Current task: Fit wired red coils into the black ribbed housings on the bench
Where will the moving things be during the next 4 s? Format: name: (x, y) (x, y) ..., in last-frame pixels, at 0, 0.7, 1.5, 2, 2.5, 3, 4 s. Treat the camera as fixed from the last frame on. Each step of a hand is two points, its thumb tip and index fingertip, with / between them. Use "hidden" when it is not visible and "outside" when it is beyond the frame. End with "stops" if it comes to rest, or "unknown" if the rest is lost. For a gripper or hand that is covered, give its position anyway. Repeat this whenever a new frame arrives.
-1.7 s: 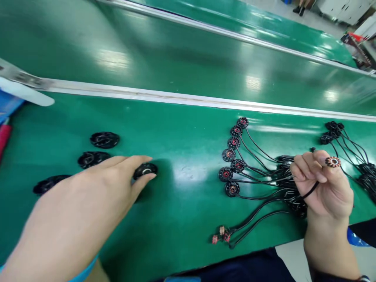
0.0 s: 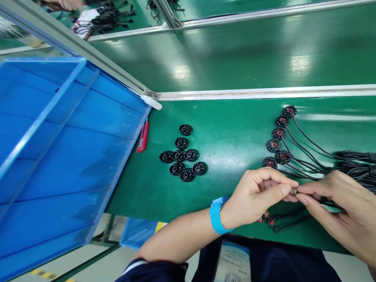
wired red and copper coil: (293, 191) (294, 190) (281, 179) (287, 179) (284, 196) stops
black ribbed housing: hidden hidden (267, 190) (270, 194) (274, 199) (275, 200) (278, 194)
thin metal tool: hidden (352, 170) (342, 171) (342, 174) (342, 176) (349, 177) (347, 182)
left hand: (298, 191)/(296, 189) (302, 197)/(296, 188) (273, 205)/(272, 185) (289, 214)/(282, 213) (274, 225)/(282, 210) (270, 209)/(284, 199) (283, 209)/(283, 191)
right hand: (302, 197)/(301, 195) (306, 200)/(304, 184) (287, 185)/(287, 181) (294, 183)/(294, 181) (295, 196)/(289, 194) (297, 188)/(292, 190) (297, 205)/(292, 201)

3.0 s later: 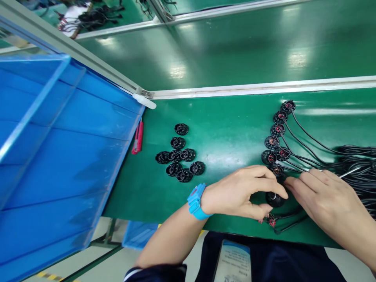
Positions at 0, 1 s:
black ribbed housing: (275, 198) (279, 192)
left hand: (269, 208)/(283, 197) (284, 207)/(282, 188)
right hand: (297, 186)/(292, 187) (297, 202)/(292, 199)

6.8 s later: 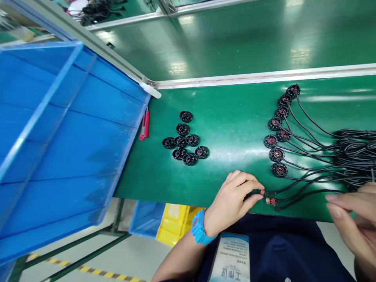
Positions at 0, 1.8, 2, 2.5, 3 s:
wired red coil: (263, 192) (310, 202) (278, 191) (269, 185) hidden
black ribbed housing: (202, 152) (251, 172) (252, 174) (265, 186) (267, 187)
black ribbed housing: (190, 158) hidden (233, 169) hidden hidden
thin metal tool: (372, 175) hidden (344, 173) (332, 165) (327, 170)
left hand: (262, 196)/(263, 192) (257, 193)/(258, 170) (257, 188)/(247, 163) (278, 196)/(265, 180) (281, 192)/(268, 182)
right hand: (320, 213)/(322, 202) (315, 201)/(312, 201) (287, 195)/(281, 191) (279, 190)/(274, 185) (282, 192)/(276, 191)

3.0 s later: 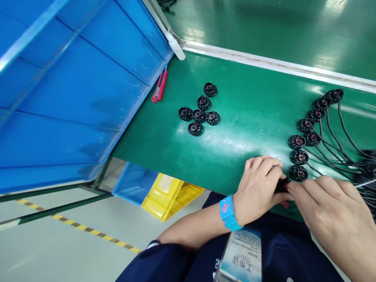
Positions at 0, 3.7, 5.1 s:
black ribbed housing: (282, 186) (284, 165) (284, 165)
wired red and copper coil: hidden (285, 195) (296, 212)
thin metal tool: (365, 184) hidden (370, 194)
left hand: (293, 194)/(282, 181) (286, 202)/(286, 192) (305, 225)/(298, 206)
right hand: (304, 195)/(293, 192) (317, 218)/(325, 204) (312, 215)/(310, 210)

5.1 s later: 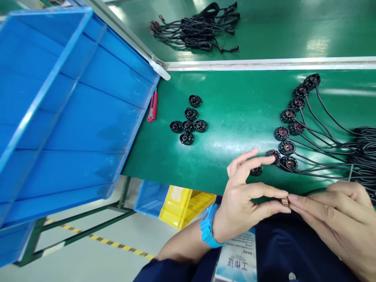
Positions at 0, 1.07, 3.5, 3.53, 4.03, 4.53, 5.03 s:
wired red and copper coil: (285, 202) (337, 211) hidden hidden hidden (277, 176) (277, 176)
black ribbed housing: (256, 169) (265, 175) (278, 177) stops
wired red coil: (280, 196) (280, 196) hidden hidden hidden (280, 196) (290, 203)
left hand: (292, 213)/(284, 196) (266, 182)/(266, 169) (283, 185)/(277, 179) (283, 185)/(277, 179) (286, 184)/(280, 176) (279, 198)/(282, 194) (302, 222)/(283, 199)
right hand: (300, 203)/(294, 198) (332, 205)/(338, 206) unknown

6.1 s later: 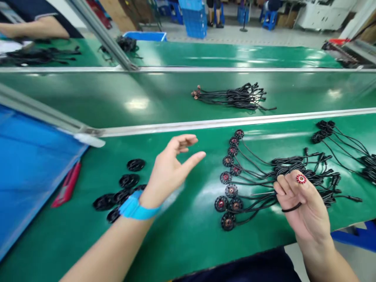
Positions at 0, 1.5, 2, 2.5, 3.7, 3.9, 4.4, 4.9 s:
wired red coil: (301, 179) hidden hidden (246, 252) hidden hidden (251, 240) (249, 241)
black ribbed housing: (140, 190) (140, 190) hidden hidden (237, 244) (233, 244) (232, 243) (228, 248)
bundle of wired coils: (236, 97) (208, 123) (191, 145) stops
left hand: (201, 152)/(192, 139) (179, 136)/(174, 132) (148, 187)/(140, 181) (187, 244)/(187, 234) (246, 251)/(244, 231) (244, 249)/(242, 231) (248, 257)/(240, 228) (254, 259)/(246, 247)

